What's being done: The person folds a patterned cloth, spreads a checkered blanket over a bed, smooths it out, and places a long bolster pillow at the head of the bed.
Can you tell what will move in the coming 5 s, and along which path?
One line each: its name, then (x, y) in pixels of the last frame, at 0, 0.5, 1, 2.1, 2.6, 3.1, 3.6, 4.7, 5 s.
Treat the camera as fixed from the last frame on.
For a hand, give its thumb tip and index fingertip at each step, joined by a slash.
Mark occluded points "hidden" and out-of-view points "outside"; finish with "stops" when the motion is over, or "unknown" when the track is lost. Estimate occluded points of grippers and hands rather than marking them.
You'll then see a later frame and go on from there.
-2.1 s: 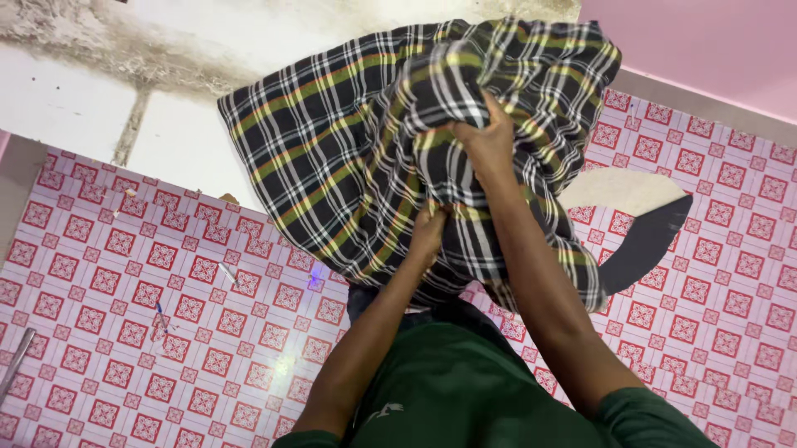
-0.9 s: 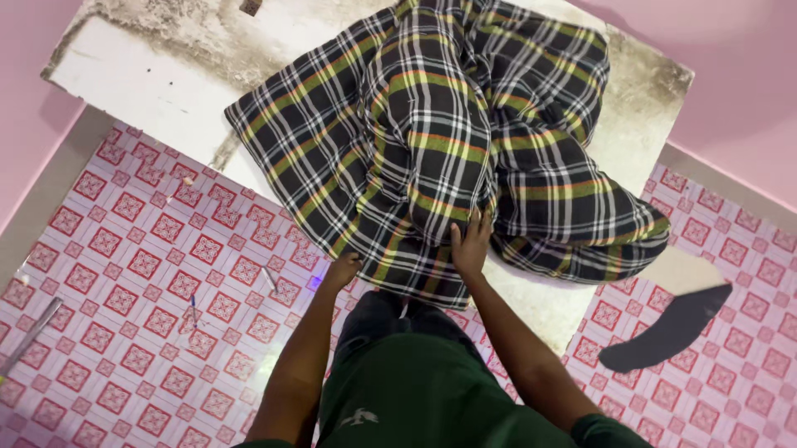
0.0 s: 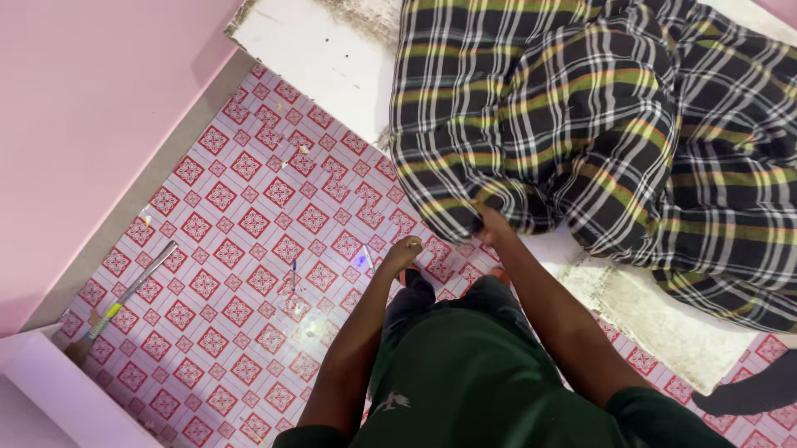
black plaid padded blanket: (610, 137) (543, 107) (481, 35) outside outside (460, 7) (524, 67) stops
left hand: (427, 242)/(425, 237) (356, 190)/(354, 181) (300, 124)/(300, 123) outside outside (264, 21)/outside (303, 100)/(313, 100) (440, 234)/(439, 229) (475, 256)/(475, 253)
right hand: (472, 196)/(467, 201) (378, 141)/(385, 142) (347, 96)/(378, 119) outside (308, 20)/(323, 8) (307, 97)/(320, 102) (319, 166)/(325, 169) (415, 318)/(414, 314) (461, 336)/(461, 333)

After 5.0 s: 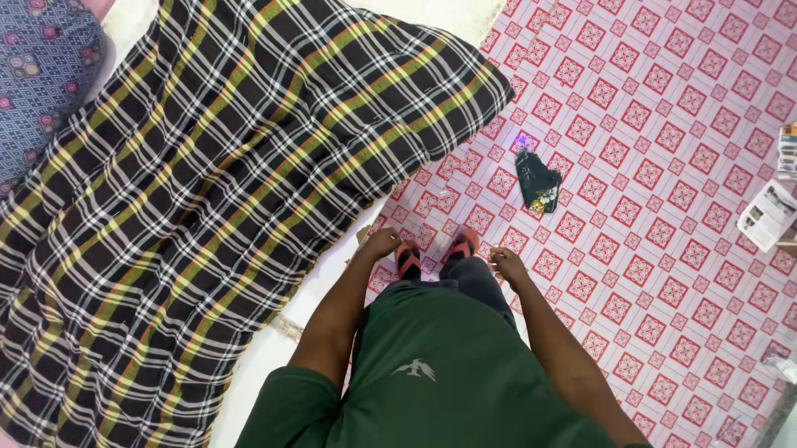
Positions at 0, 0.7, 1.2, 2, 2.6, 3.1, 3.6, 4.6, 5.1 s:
black plaid padded blanket: (193, 199) (193, 199) (239, 154) (214, 190) (218, 173) (206, 139) (214, 132) (217, 140) (214, 129)
left hand: (406, 239)/(402, 237) (458, 146)/(456, 149) (441, 108)/(439, 116) (437, 85)/(419, 119) (391, 80)/(386, 80) outside/(389, 10) (427, 3)/(423, 37) outside/(370, 16) (435, 1)/(432, 27)
right hand: (487, 250)/(484, 247) (512, 128)/(506, 130) (473, 50)/(469, 52) outside/(418, 38) outside outside outside outside outside

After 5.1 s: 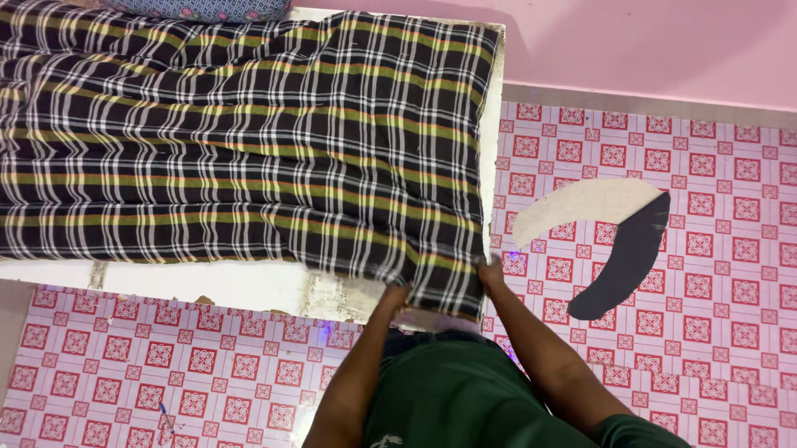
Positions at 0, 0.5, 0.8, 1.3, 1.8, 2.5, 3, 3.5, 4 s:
black plaid padded blanket: (218, 143) (216, 155) (209, 163) (138, 149) stops
left hand: (415, 279)/(404, 283) (380, 330)/(370, 329) (370, 358)/(365, 359) (309, 375)/(304, 373) (249, 402)/(248, 401) (112, 403)/(121, 402) (8, 424)/(21, 425) outside outside
right hand: (472, 250)/(490, 242) (472, 279)/(484, 258) (452, 288)/(449, 263) (366, 311)/(362, 297) (274, 340)/(280, 338) (146, 332)/(160, 330) (63, 366)/(75, 360) (19, 362)/(30, 355) outside

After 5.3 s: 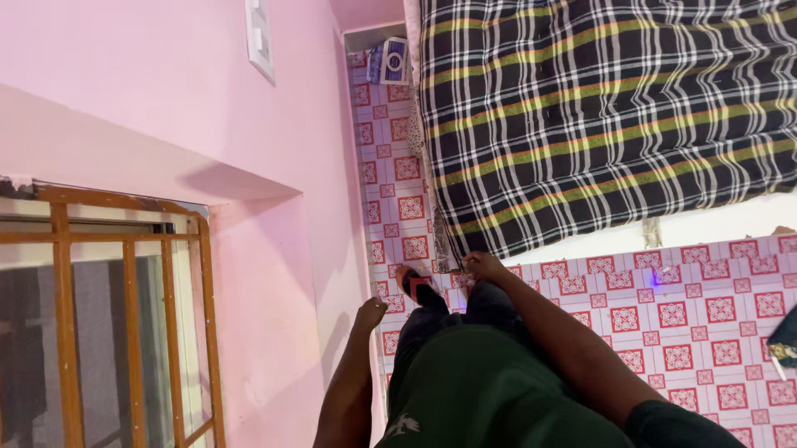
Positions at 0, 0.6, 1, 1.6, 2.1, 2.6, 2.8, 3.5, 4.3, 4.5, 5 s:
black plaid padded blanket: (648, 100) (648, 100) (651, 91) (659, 93) (685, 92) (704, 87) (704, 87) (704, 87) (704, 87) (704, 87) (697, 82)
left hand: (394, 298)/(387, 296) (436, 223)/(431, 225) (451, 150)/(421, 145) (461, 209)/(440, 187) (505, 249)/(486, 223) (618, 334)/(604, 339) (636, 331)/(624, 332) (731, 348)/(715, 355) (708, 195)/(688, 208) (703, 201)/(678, 212) (751, 186)/(718, 200)
right hand: (463, 261)/(461, 259) (516, 232)/(525, 241) (543, 205)/(563, 224) (528, 223)/(536, 230) (581, 235)/(579, 238) (658, 272)/(652, 275) (692, 275)/(685, 277) outside outside outside outside

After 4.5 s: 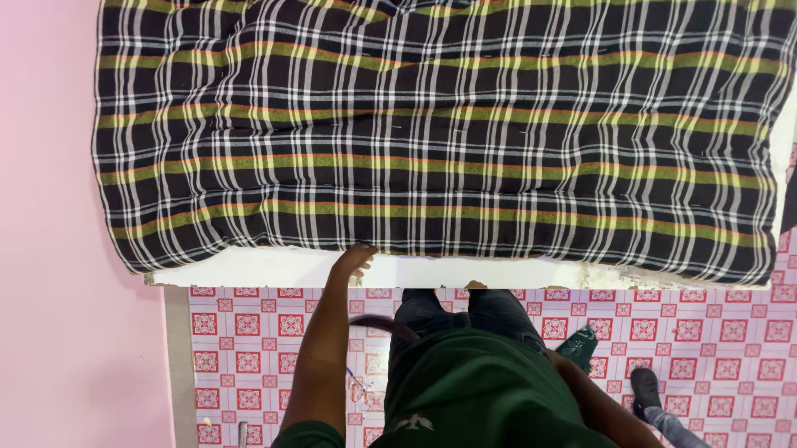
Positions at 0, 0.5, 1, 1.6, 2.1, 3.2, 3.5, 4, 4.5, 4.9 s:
black plaid padded blanket: (436, 124) (439, 115) (442, 112) (457, 123) (457, 119) (446, 122) stops
left hand: (381, 244)/(375, 249) (430, 238)/(416, 243) (411, 228)/(413, 233) (438, 272)/(440, 278) (436, 270)/(435, 277) (461, 293)/(455, 292) (503, 282)/(498, 286) (651, 288)/(641, 288) (718, 259)/(701, 240) (719, 258)/(685, 237)
right hand: (520, 345)/(524, 347) (562, 303)/(565, 303) (579, 211)/(560, 226) (592, 237)/(583, 253) (579, 235)/(577, 260) (574, 287)/(579, 288) (605, 296)/(597, 299) (693, 319)/(682, 319) (749, 315)/(735, 315) outside/(792, 283)

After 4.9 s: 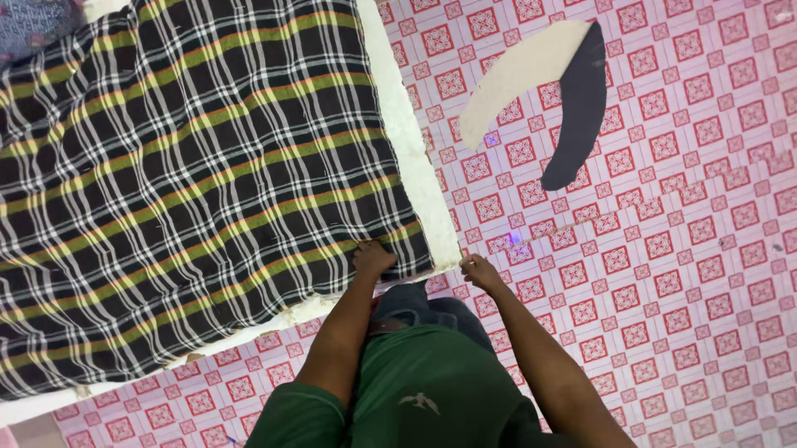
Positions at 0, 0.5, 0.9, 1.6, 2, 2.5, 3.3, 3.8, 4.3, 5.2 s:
black plaid padded blanket: (156, 193) (156, 193) (156, 193) (156, 193) (156, 193) (222, 145) (214, 136) (222, 119) (209, 137) (209, 137)
left hand: (395, 258)/(374, 244) (390, 247)/(369, 241) (432, 239)/(391, 247) (416, 209)/(391, 241) (403, 203)/(386, 234) (391, 112)/(394, 146) (358, 150)/(353, 160) (381, 136)/(381, 154) (409, 125)/(409, 132) (438, 149)/(438, 149)
right hand: (458, 260)/(458, 261) (471, 200)/(470, 203) (521, 139)/(521, 144) (472, 75)/(475, 79) (402, 39)/(404, 45) outside/(340, 3) outside outside outside (392, 81)/(393, 81)

